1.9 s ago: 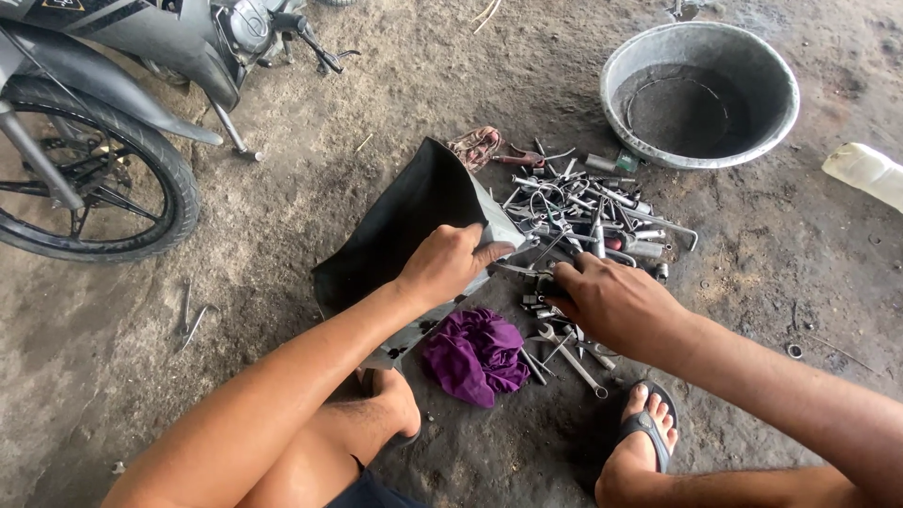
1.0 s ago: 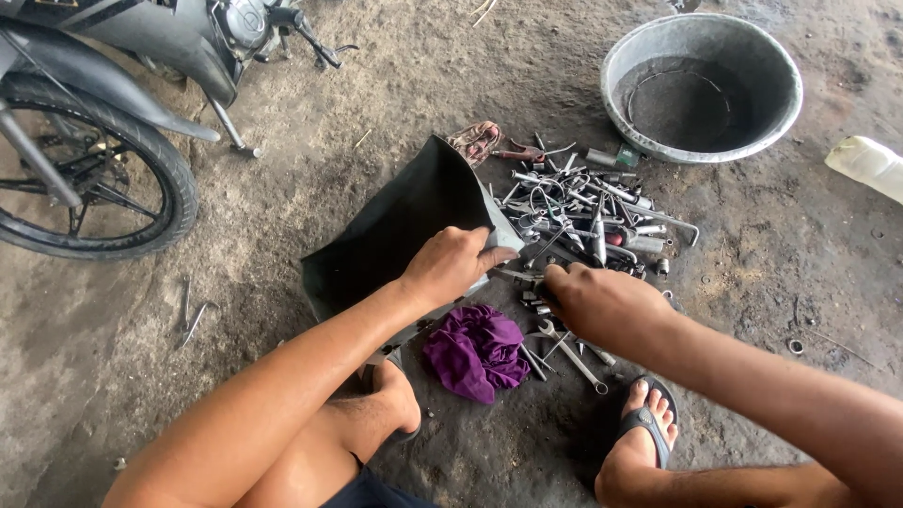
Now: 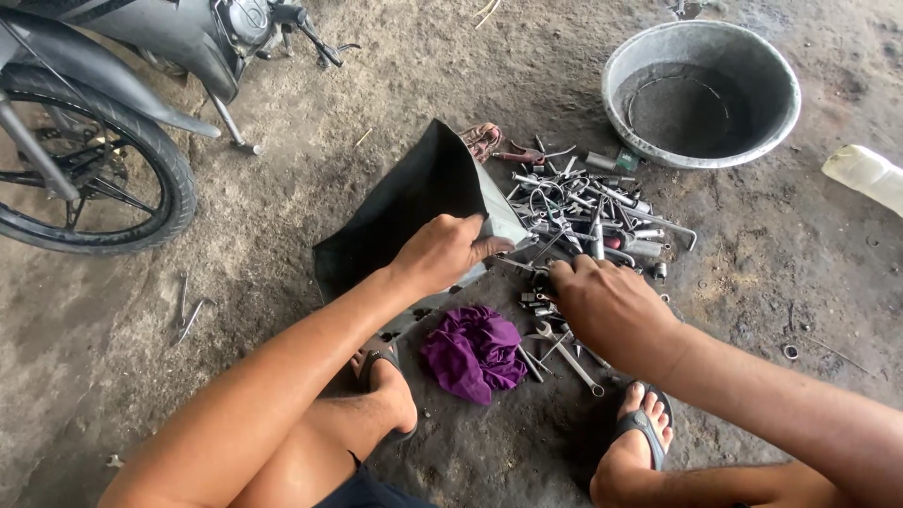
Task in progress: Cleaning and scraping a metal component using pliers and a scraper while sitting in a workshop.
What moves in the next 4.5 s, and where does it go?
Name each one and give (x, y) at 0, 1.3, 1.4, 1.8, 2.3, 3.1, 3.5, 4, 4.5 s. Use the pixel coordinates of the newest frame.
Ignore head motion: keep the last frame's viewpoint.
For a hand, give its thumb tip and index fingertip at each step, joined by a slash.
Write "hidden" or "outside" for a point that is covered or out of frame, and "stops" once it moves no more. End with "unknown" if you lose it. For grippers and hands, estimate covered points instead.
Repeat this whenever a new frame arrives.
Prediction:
folded sheet-metal box with club-shaped cutouts: (416, 223) (477, 291) (483, 289) (481, 263) (479, 250) (482, 239) (436, 314) (449, 286) (462, 275)
pliers with dark green handles: (540, 275) (549, 254) (544, 259) (531, 258) (527, 263) (529, 268) (532, 285) (523, 283) (528, 289)
left hand: (511, 248)/(470, 248) (459, 201)/(450, 236) (462, 197)/(454, 235) (473, 194)/(470, 230) (475, 200)/(463, 239) (463, 189)/(419, 190) (437, 212)/(434, 226) (496, 233)/(463, 259) (492, 218)/(461, 253)
right hand: (561, 297)/(575, 294) (508, 289)/(544, 281) (498, 298)/(535, 283) (496, 326)/(536, 280) (500, 324)/(535, 277) (498, 320)/(535, 275) (531, 316)/(534, 292) (567, 305)/(566, 294) (531, 303)/(546, 322)

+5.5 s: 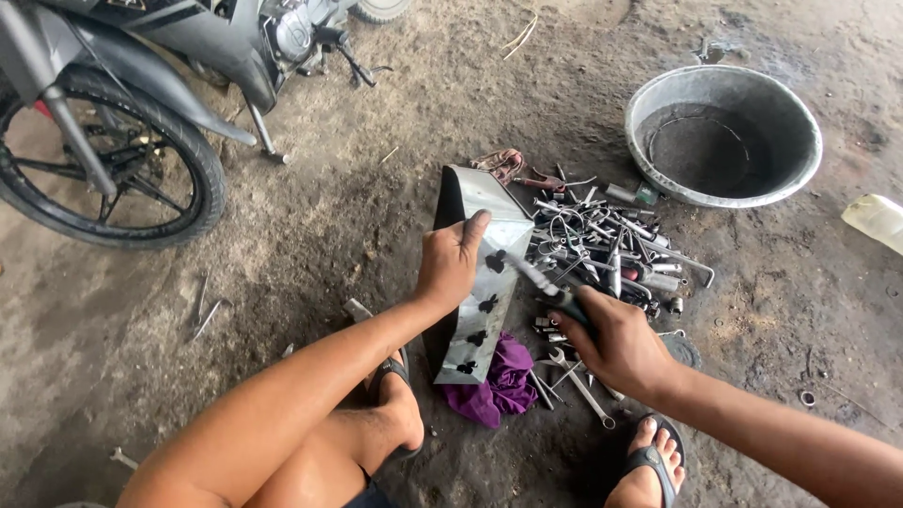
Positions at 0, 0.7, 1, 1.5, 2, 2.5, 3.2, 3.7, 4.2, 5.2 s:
folded sheet-metal box with club-shaped cutouts: (474, 282) (476, 293) (477, 290) (477, 304) (468, 282) (444, 235) (467, 321) (467, 341) (461, 349) (462, 347)
pliers with dark green handles: (560, 298) (555, 305) (559, 305) (560, 306) (557, 301) (558, 309) (553, 309) (546, 305) stops
left hand: (484, 213)/(472, 263) (483, 217)/(469, 267) (487, 221)/(471, 272) (492, 220)/(474, 268) (503, 225)/(478, 269) (525, 255)/(489, 276) (492, 220)/(474, 261) (502, 227)/(485, 271) (501, 235)/(492, 274) (498, 234)/(485, 278)
right hand: (556, 329)/(574, 324) (562, 329)/(576, 318) (566, 325)/(577, 317) (571, 340)/(580, 334) (564, 331)/(576, 327) (558, 341)/(576, 348) (544, 336)/(563, 344) (540, 325)/(558, 339) (537, 326)/(553, 342) (542, 329)/(555, 347)

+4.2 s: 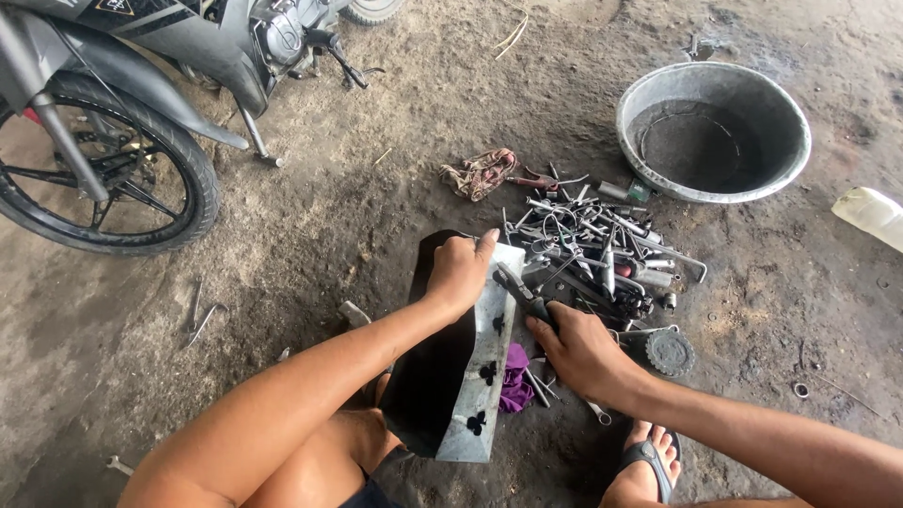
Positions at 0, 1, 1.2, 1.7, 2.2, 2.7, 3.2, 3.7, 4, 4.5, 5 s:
folded sheet-metal box with club-shaped cutouts: (454, 350) (456, 348) (457, 346) (449, 317) (449, 311) (449, 326) (471, 298) (490, 269) (496, 254) (507, 261) (501, 257)
pliers with dark green handles: (533, 305) (535, 308) (536, 307) (533, 308) (537, 308) (537, 311) (569, 297) (582, 278) (586, 266) (595, 261) (614, 282)
left hand: (492, 235)/(484, 274) (489, 235)/(477, 278) (490, 232)/(478, 277) (485, 223)/(469, 260) (494, 228)/(468, 262) (493, 244)/(475, 272) (452, 306)/(435, 312) (471, 327)/(466, 304) (476, 318)/(472, 283) (486, 317)/(478, 290) (498, 309)/(488, 282)
right hand: (529, 324)/(546, 340) (534, 328)/(548, 345) (531, 325)/(548, 342) (531, 328)/(543, 338) (541, 334)/(552, 323) (541, 339)/(553, 328) (565, 316)/(582, 325) (580, 300)/(596, 297) (594, 294)/(604, 285) (600, 287)/(617, 283) (614, 308)/(631, 310)

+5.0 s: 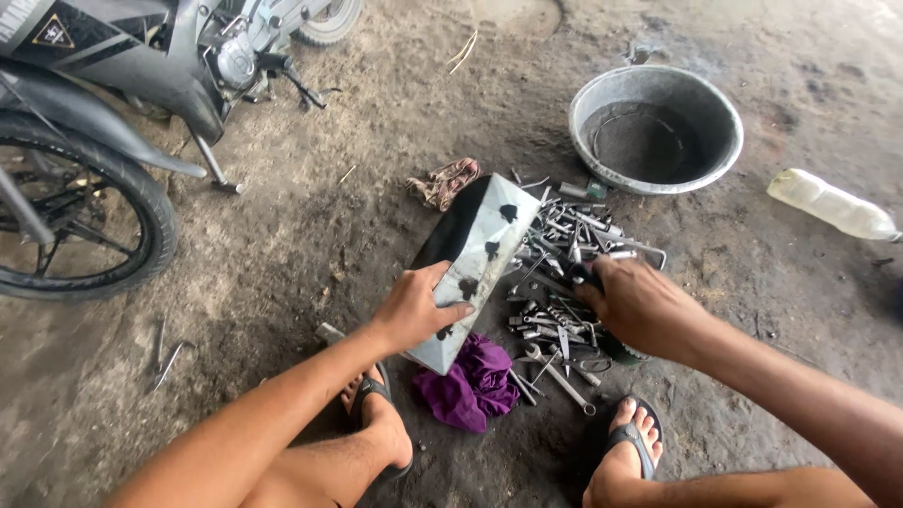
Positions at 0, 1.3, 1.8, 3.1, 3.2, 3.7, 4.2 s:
folded sheet-metal box with club-shaped cutouts: (470, 261) (493, 247) (488, 254) (477, 255) (484, 263) (490, 274) (485, 277)
pliers with dark green handles: (578, 274) (544, 313) (538, 315) (558, 299) (551, 308) (547, 309) (540, 308)
left hand: (473, 311)/(460, 287) (509, 301)/(498, 276) (507, 302)/(499, 278) (499, 289)/(483, 277) (501, 293)/(487, 282) (513, 294)/(501, 291) (512, 294)/(501, 292)
right hand: (581, 297)/(596, 298) (545, 336)/(563, 345) (535, 336)/(557, 348) (549, 319)/(555, 336) (545, 324)/(553, 341) (534, 324)/(548, 348) (537, 323)/(553, 346)

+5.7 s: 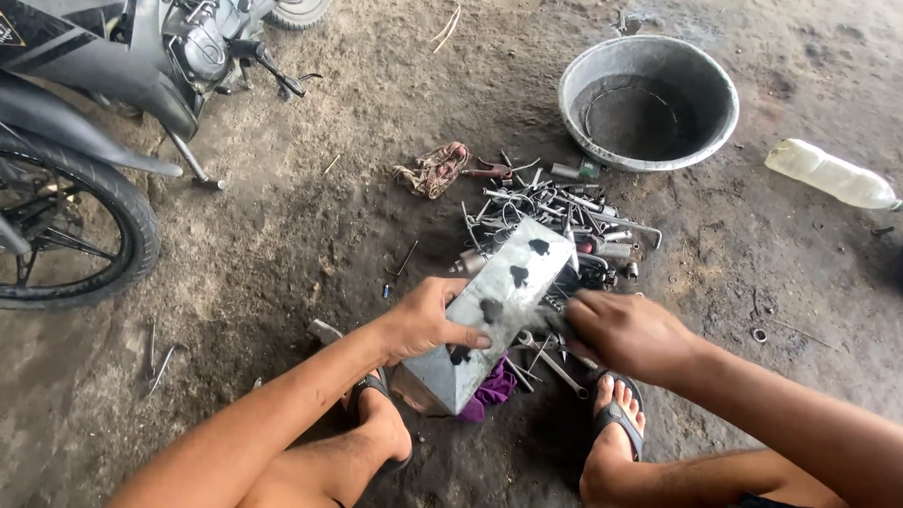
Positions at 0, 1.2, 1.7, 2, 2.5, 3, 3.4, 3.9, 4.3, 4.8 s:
folded sheet-metal box with club-shaped cutouts: (487, 313) (508, 229) (514, 230) (494, 254) (491, 230) (485, 228) (492, 236) (496, 235) (498, 238) (501, 244)
pliers with dark green handles: (559, 325) (547, 344) (551, 342) (532, 325) (537, 317) (570, 306) (554, 306) (552, 312) (553, 303) (553, 313)
left hand: (493, 343)/(487, 315) (497, 325)/(492, 274) (497, 325)/(495, 279) (498, 316)/(491, 277) (493, 307)/(488, 257) (491, 303)/(483, 257) (493, 307)/(486, 258) (496, 310)/(488, 251) stops
right hand: (568, 337)/(584, 326) (560, 333)/(563, 361) (552, 331)/(576, 371) (528, 346)/(542, 368) (544, 347)/(558, 354) (564, 335)/(575, 337) (564, 334)/(580, 331) (562, 336)/(584, 337) (562, 327)/(578, 321) (558, 333)/(581, 330)

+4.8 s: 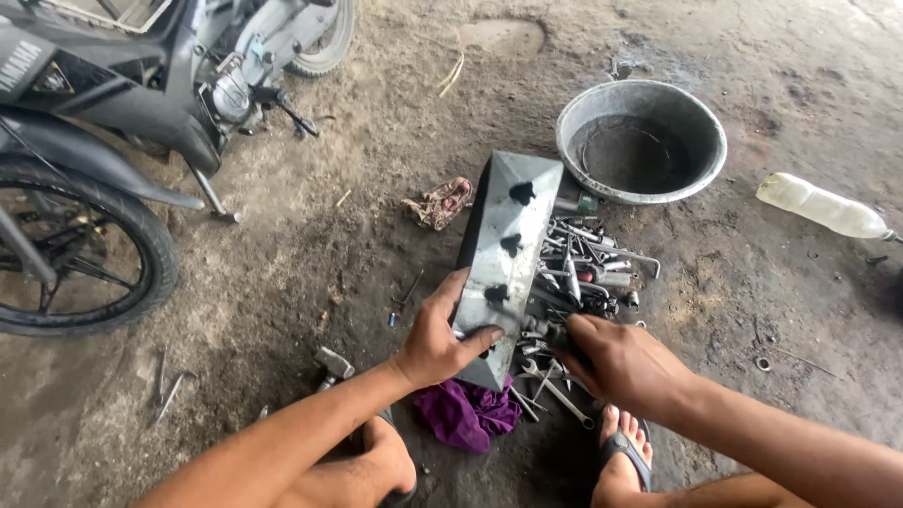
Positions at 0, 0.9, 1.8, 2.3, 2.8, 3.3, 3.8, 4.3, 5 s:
folded sheet-metal box with club-shaped cutouts: (502, 265) (487, 266) (487, 263) (489, 257) (523, 244) (471, 324) (476, 321) (473, 342) (481, 346)
pliers with dark green handles: (553, 333) (554, 343) (532, 350) (533, 353) (571, 373) (549, 356) (537, 356) (534, 356) (541, 361)
left hand: (501, 332)/(489, 270) (466, 282)/(471, 262) (478, 289)/(473, 254) (481, 293)/(480, 259) (512, 335)/(524, 308) (475, 300)/(473, 287) (481, 297)/(480, 286) (487, 308)/(486, 299) (490, 313)/(500, 317)
right hand: (559, 352)/(581, 349) (564, 381)/(579, 381) (537, 376)/(556, 379) (536, 377)/(550, 389) (556, 379)/(577, 392) (563, 384)/(572, 384) (551, 382)/(569, 386) (552, 383)/(560, 373) (557, 385)/(567, 370)

